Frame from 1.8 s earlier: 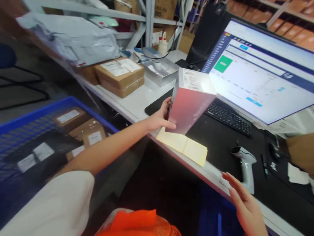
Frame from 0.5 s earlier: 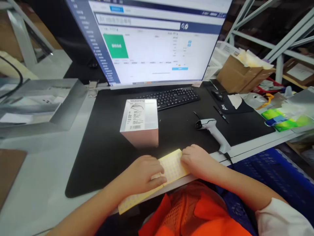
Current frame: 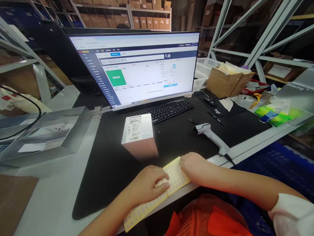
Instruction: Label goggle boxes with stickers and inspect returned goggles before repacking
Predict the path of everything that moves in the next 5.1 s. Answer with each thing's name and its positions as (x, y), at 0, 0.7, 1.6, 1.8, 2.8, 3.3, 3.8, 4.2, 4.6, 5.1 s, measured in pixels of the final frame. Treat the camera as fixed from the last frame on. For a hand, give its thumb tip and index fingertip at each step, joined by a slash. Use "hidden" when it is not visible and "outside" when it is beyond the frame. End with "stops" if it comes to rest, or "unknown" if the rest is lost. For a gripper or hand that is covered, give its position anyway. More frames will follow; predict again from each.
small round sticker: hidden hidden hidden hidden hidden hidden (181, 139) (147, 122) (147, 126) hidden
left hand: (168, 185)/(169, 182) (170, 184)/(170, 182) (169, 186)/(166, 186) (169, 185)/(160, 187) (171, 186)/(159, 188) (170, 187)/(159, 188) (169, 187)/(159, 189) stops
right hand: (185, 170)/(185, 170) (186, 168)/(188, 171) (185, 174)/(186, 179) (184, 172)/(185, 176) (185, 175)/(186, 180) (187, 168)/(190, 170) (182, 140)/(184, 141) (152, 122)/(152, 124) (150, 125)/(152, 129) (153, 138)/(140, 130)

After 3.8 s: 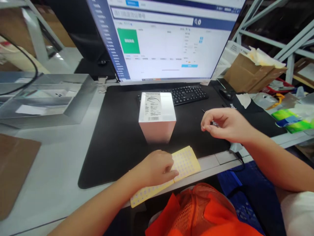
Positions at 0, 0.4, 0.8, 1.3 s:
small round sticker: (202, 128) (168, 102) (167, 106) hidden
right hand: (203, 130)/(206, 131) (173, 103)/(174, 106) (172, 106)/(172, 111) (173, 121)/(160, 109)

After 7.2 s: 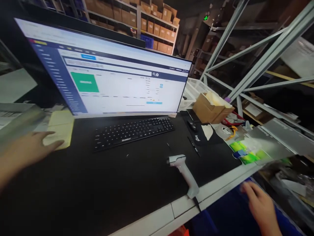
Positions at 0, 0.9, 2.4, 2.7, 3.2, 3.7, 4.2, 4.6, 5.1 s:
yellow sticker sheet: (60, 128) (50, 136) stops
left hand: (65, 136)/(54, 135) (79, 162)/(79, 159) (84, 162)/(86, 160) (85, 163)/(86, 160) stops

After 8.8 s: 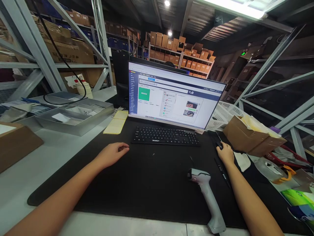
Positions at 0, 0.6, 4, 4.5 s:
grey barcode scanner: (208, 195) (208, 195) (242, 210) (203, 198)
brown cardboard parcel with white labels: (15, 144) (15, 144) (110, 168) hidden
left hand: (129, 148)/(128, 148) (129, 148)/(128, 148) (89, 157)/(87, 134) unknown
right hand: (219, 147)/(221, 142) (220, 146)/(222, 143) (238, 212)/(234, 213) (205, 182)/(205, 184)

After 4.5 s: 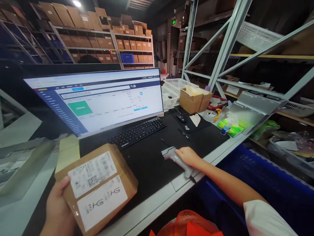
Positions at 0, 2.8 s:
white wiping cloth: (195, 119) (202, 119)
right hand: (174, 151)/(175, 151) (208, 109)/(207, 111)

